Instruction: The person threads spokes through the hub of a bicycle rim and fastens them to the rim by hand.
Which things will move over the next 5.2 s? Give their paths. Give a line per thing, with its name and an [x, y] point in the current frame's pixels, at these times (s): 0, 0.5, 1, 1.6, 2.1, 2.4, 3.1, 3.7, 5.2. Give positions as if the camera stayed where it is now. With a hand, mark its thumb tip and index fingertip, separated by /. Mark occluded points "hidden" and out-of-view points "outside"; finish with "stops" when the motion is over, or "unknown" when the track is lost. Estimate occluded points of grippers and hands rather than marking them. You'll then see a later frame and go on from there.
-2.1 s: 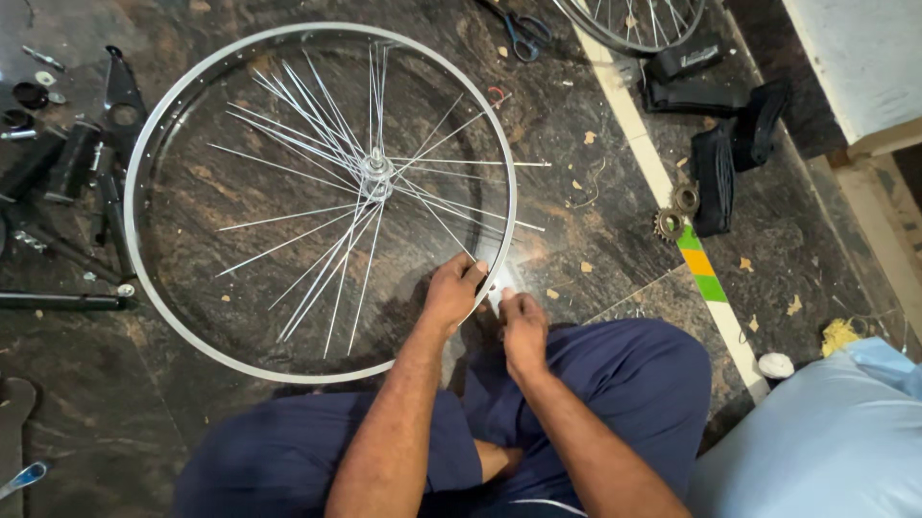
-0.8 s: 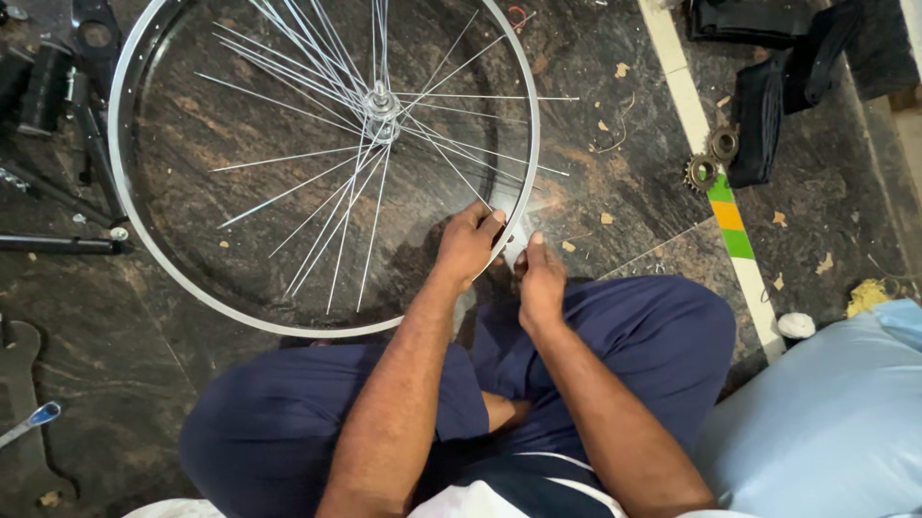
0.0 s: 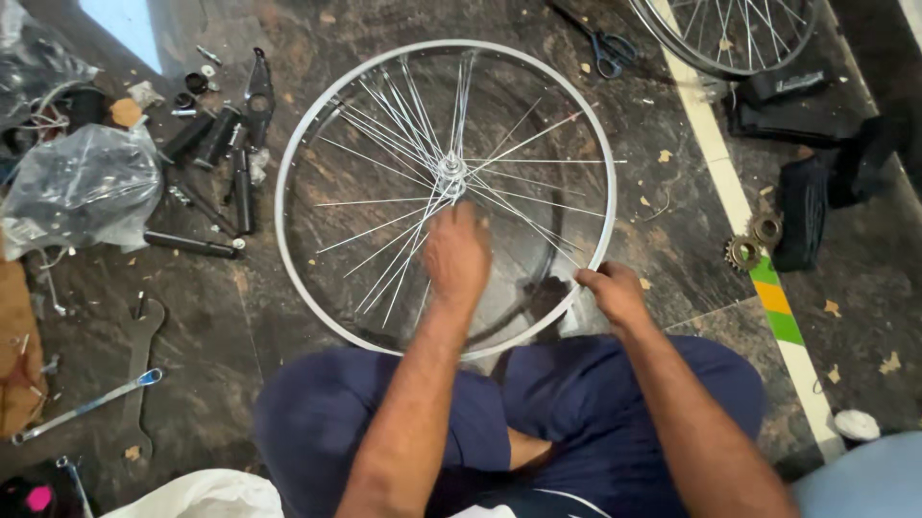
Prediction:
silver bicycle wheel with hub and loose spokes: [447, 199] [456, 202] [442, 199] [443, 199] [452, 193] [426, 196] [422, 189] stops
left hand: [489, 225]/[475, 218] [440, 176]/[442, 177] [401, 168]/[393, 160] [492, 259]/[496, 268] [536, 295]/[539, 300] [552, 275]/[554, 285] [570, 260]/[565, 269] [563, 252]/[563, 257] [563, 252]/[569, 263]
right hand: [580, 272]/[586, 278] [587, 277]/[595, 280] [574, 271]/[579, 274] [567, 270]/[576, 272] [592, 250]/[594, 250] [606, 277]/[601, 266] [610, 277]/[607, 268] [597, 272]/[596, 265] [593, 267]/[586, 282]

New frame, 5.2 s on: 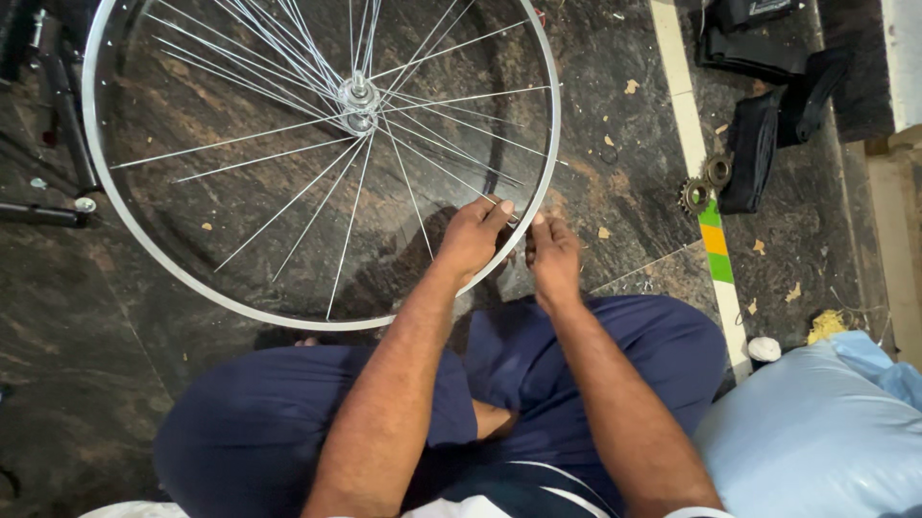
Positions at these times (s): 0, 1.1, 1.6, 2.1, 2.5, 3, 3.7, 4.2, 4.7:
silver bicycle wheel with hub and loose spokes: [323, 109] [317, 101] [322, 103] [317, 110] [338, 113] [320, 106] [324, 112] [303, 103] [318, 100]
left hand: [510, 203]/[514, 215] [505, 203]/[508, 216] [503, 203]/[508, 218] [487, 196]/[493, 217] [461, 191]/[449, 184] [503, 211]/[495, 217] [510, 216]/[501, 220] [502, 207]/[498, 222] [506, 208]/[503, 225]
right hand: [539, 217]/[531, 234] [537, 214]/[526, 231] [536, 217]/[520, 237] [524, 227]/[507, 222] [545, 203]/[528, 209] [549, 179]/[538, 186] [553, 169]/[539, 174] [545, 240]/[538, 228] [538, 249]/[536, 248]

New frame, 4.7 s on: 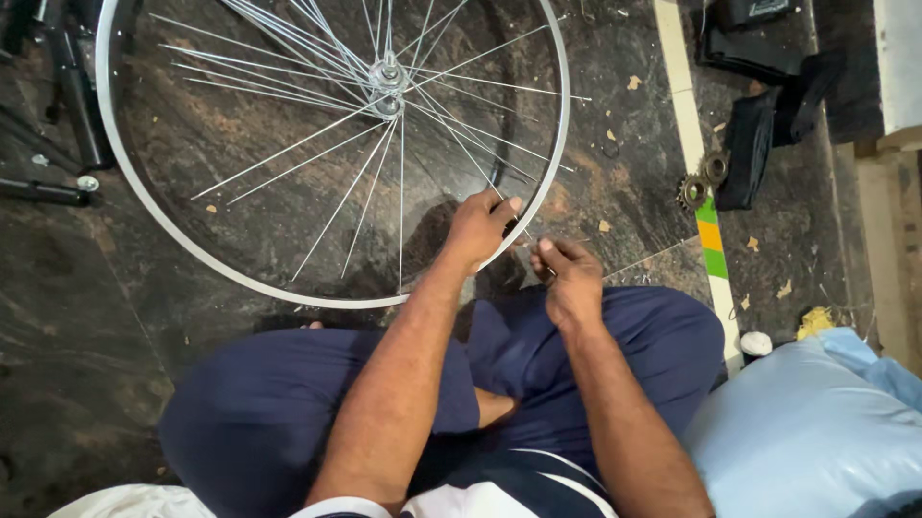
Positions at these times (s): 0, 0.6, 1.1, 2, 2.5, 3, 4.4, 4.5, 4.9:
left hand: [519, 200]/[513, 218] [521, 203]/[511, 216] [520, 203]/[513, 217] [514, 201]/[511, 215] [514, 200]/[508, 215] [509, 199]/[507, 204] [436, 87]/[390, 53] [415, 82]/[361, 47] [374, 138]/[368, 135]
right hand: [547, 243]/[544, 242] [540, 244]/[535, 243] [543, 240]/[533, 248] [543, 229]/[531, 250] [541, 228]/[529, 250] [543, 227]/[528, 249] [495, 207]/[504, 220] [494, 207]/[506, 219] [497, 195]/[503, 210]

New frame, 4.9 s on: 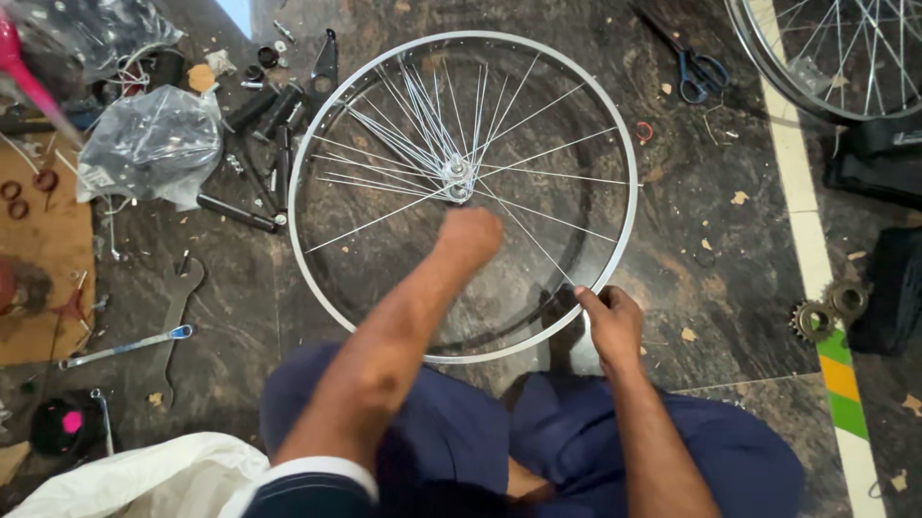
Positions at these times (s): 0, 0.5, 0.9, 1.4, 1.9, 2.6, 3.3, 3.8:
silver bicycle wheel with hub and loose spokes: [462, 196] [466, 204] [464, 195] [466, 192] [464, 197] [451, 206] [443, 192] [438, 192]
left hand: [489, 233]/[486, 230] [474, 214]/[466, 216] [443, 187]/[437, 192] [411, 181]/[390, 167] [492, 278]/[483, 285] [559, 297]/[563, 310] [587, 280]/[582, 291] [586, 275]/[584, 282]
right hand: [581, 291]/[588, 307] [579, 291]/[586, 305] [581, 289]/[589, 303] [574, 293]/[587, 300] [572, 290]/[587, 296] [626, 292]/[620, 292] [634, 299]/[632, 303] [621, 311]/[620, 306]

